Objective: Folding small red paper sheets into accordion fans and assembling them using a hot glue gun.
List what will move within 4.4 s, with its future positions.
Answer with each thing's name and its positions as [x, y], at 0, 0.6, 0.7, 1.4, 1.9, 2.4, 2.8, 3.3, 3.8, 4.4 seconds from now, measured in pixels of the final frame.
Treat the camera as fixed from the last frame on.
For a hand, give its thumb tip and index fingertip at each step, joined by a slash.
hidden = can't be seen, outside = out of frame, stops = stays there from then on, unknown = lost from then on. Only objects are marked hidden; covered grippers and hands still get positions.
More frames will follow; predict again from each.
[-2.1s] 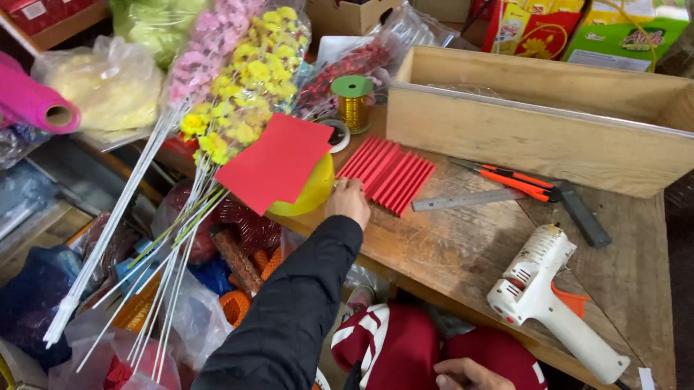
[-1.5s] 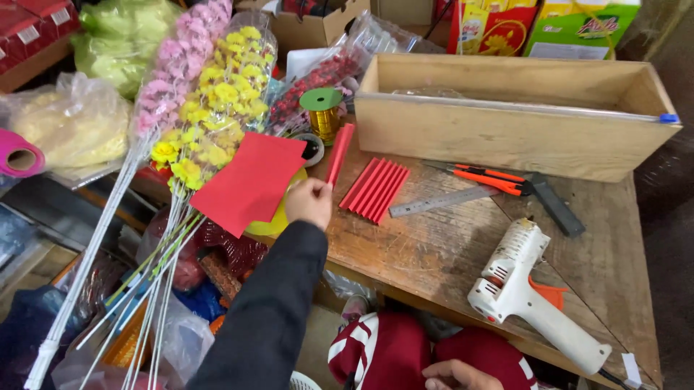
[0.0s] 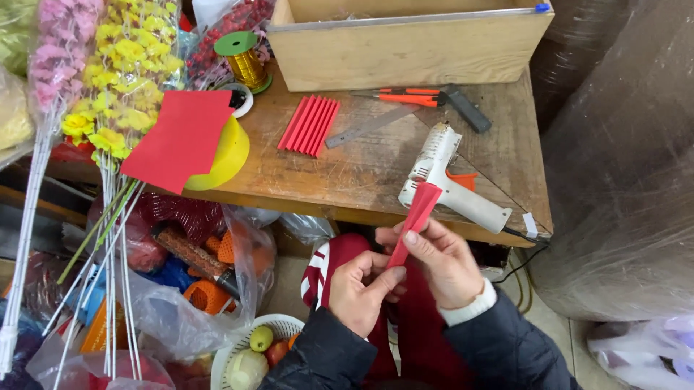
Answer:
red pleated paper: [413, 225] [399, 271] [398, 268] [398, 283] [393, 278] [397, 281] [386, 281] [391, 268] [412, 241] [406, 235]
left hand: [402, 269]/[400, 270] [377, 253]/[365, 224] [376, 255]/[364, 225] [394, 285]/[394, 270] [390, 277]/[388, 269] [390, 280]/[389, 272] [382, 280]/[380, 274] [381, 284]/[379, 283] [401, 266]/[390, 253] [392, 265]/[375, 245]
right hand: [408, 237]/[398, 231] [400, 281]/[398, 270] [403, 275]/[395, 274] [390, 274]/[395, 260] [392, 276]/[387, 263] [395, 279]/[394, 267] [377, 327]/[395, 230] [383, 306]/[387, 231] [411, 261]/[418, 209] [402, 256]/[417, 206]

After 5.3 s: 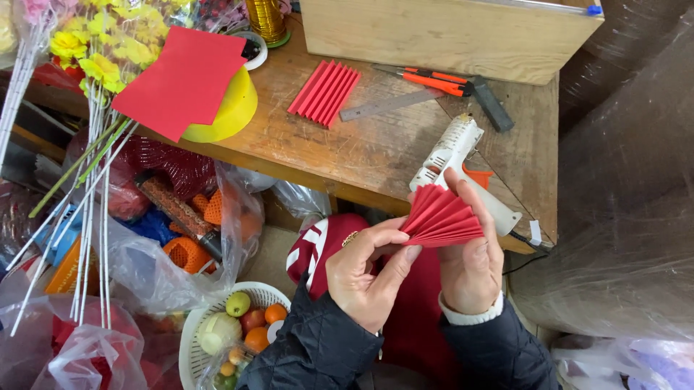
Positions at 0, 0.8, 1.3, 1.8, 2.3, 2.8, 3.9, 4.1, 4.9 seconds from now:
red pleated paper: [440, 219] [448, 246] [452, 251] [443, 253] [436, 254] [429, 254] [327, 192] [342, 192] [352, 199]
white hot glue gun: [451, 171] [451, 171] [451, 171] [451, 171] [451, 171] [451, 171] [505, 247] [481, 280] [457, 277]
left hand: [415, 251]/[408, 238] [415, 260]/[402, 245] [424, 265]/[417, 243] [423, 264]/[416, 252] [450, 170]/[444, 164] unknown
right hand: [478, 244]/[465, 187] [468, 275]/[489, 189] [463, 268]/[469, 229] [460, 262]/[459, 233] [502, 173]/[493, 167] [443, 253]/[434, 238] [475, 317]/[464, 247] [457, 336]/[435, 285] [437, 330]/[425, 292]

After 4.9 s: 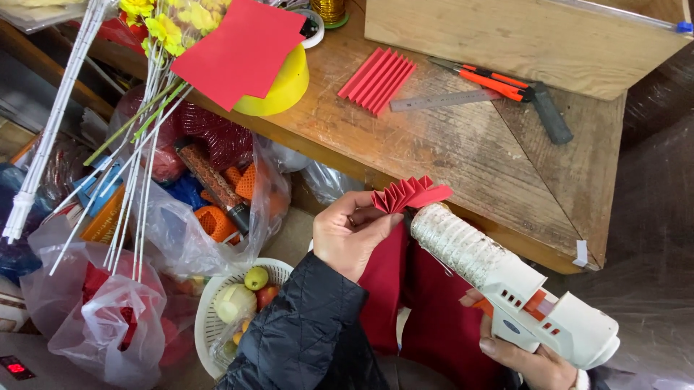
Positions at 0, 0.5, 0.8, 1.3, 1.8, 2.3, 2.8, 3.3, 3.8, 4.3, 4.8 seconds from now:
red pleated paper: [410, 195] [410, 197] [406, 198] [404, 198] [396, 192] [400, 193] [498, 247] [513, 254] [497, 244] [486, 259] [487, 272]
white hot glue gun: [515, 292] [517, 294] [523, 291] [534, 285] [525, 283] [499, 190] [491, 179] stops
left hand: [399, 219]/[388, 199] [400, 221]/[388, 199] [399, 219]/[388, 197] [399, 219]/[387, 196] [394, 213]/[383, 198] [389, 206]/[391, 186] [461, 259]/[479, 251] [470, 273]/[485, 269] [484, 261]/[477, 243] [473, 260]/[469, 255] [479, 278]/[467, 266]
right hand: [481, 342]/[471, 301] [483, 342]/[472, 304] [487, 339]/[476, 302] [494, 327]/[484, 297] [497, 328]/[496, 298] [510, 232]/[538, 191] [558, 294]/[525, 178] [548, 276]/[547, 206] [509, 261]/[531, 196] [496, 270]/[533, 234] [502, 284]/[545, 251]

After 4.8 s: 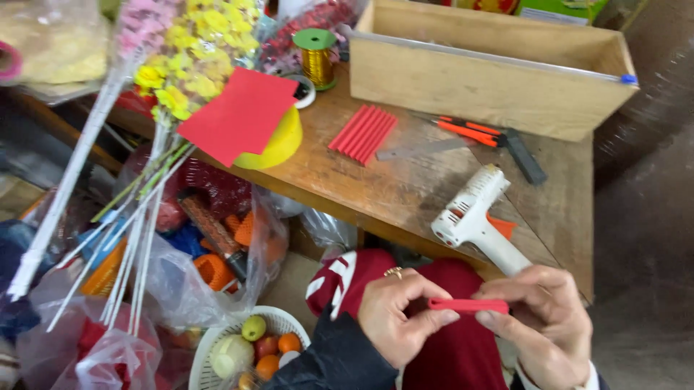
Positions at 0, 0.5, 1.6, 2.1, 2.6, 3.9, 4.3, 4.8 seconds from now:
red pleated paper: [363, 134] [363, 134] [363, 134] [372, 127] [380, 126] [434, 291] [439, 301] [431, 305]
left hand: [459, 311]/[448, 301] [427, 318]/[418, 305] [283, 244]/[277, 233] [375, 153]/[348, 118] [358, 148]/[357, 136] [451, 287]/[447, 286] [450, 301]/[448, 285] [434, 301]/[433, 289]
right hand: [485, 317]/[520, 283] [475, 304]/[467, 288] [391, 320]/[384, 296] unknown

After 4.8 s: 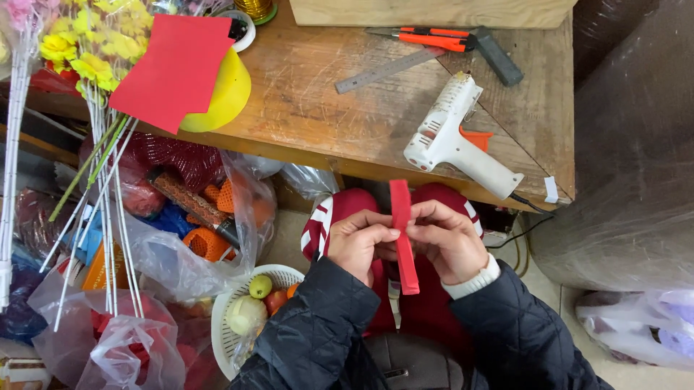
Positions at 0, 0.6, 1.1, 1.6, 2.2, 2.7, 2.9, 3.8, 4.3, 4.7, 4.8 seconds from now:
red pleated paper: [403, 236] [413, 225] [438, 203] [426, 198] [426, 200] [436, 204] [440, 204] [443, 213] [438, 221] [374, 226] [365, 221]
left hand: [401, 231]/[400, 220] [401, 240]/[401, 233] [430, 228]/[414, 207] [419, 227]/[413, 219] [416, 224]/[411, 224] [420, 230]/[416, 238] [418, 232]/[415, 228] [419, 234]/[407, 213] [413, 235]/[402, 220] [357, 242]/[354, 238] [351, 237]/[348, 235]
right hand: [406, 231]/[403, 214] [402, 263]/[430, 179] [424, 230]/[449, 178] [434, 238]/[450, 165] [455, 226]/[463, 183] [459, 214]/[462, 191] [468, 218]/[474, 174] [471, 228]/[494, 168] [461, 236]/[490, 178] [423, 233]/[424, 202] [440, 216]/[448, 187]

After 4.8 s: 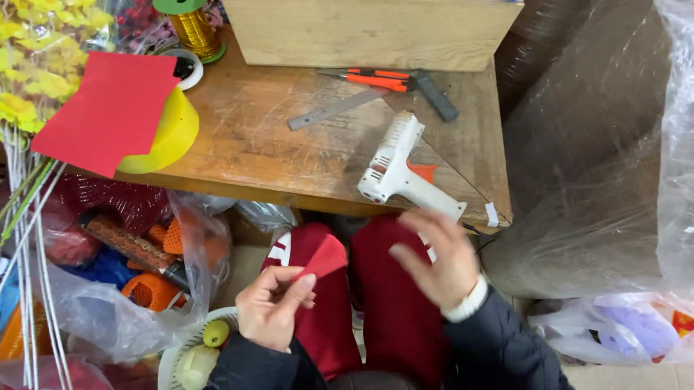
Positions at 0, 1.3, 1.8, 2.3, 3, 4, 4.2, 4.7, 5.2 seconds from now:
red pleated paper: [324, 260] [331, 239] [366, 252] [392, 286] [363, 244] [299, 212] [309, 211] [318, 214] [315, 215]
white hot glue gun: [398, 170] [468, 150] [455, 169] [455, 169] [463, 170] [517, 229] [468, 283] [433, 285] [432, 282]
left hand: [311, 277]/[308, 274] [321, 267]/[311, 252] [348, 280]/[335, 264] [369, 299]/[362, 285] [344, 271]/[334, 252] [300, 241]/[282, 234] [307, 242]/[288, 232] stops
right hand: [397, 248]/[402, 220] [491, 203]/[475, 183] [443, 252]/[465, 180] [391, 299]/[387, 269] [463, 224]/[486, 180] [468, 284]/[467, 236] [433, 315]/[431, 291] [417, 313]/[419, 269] [420, 306]/[418, 271]

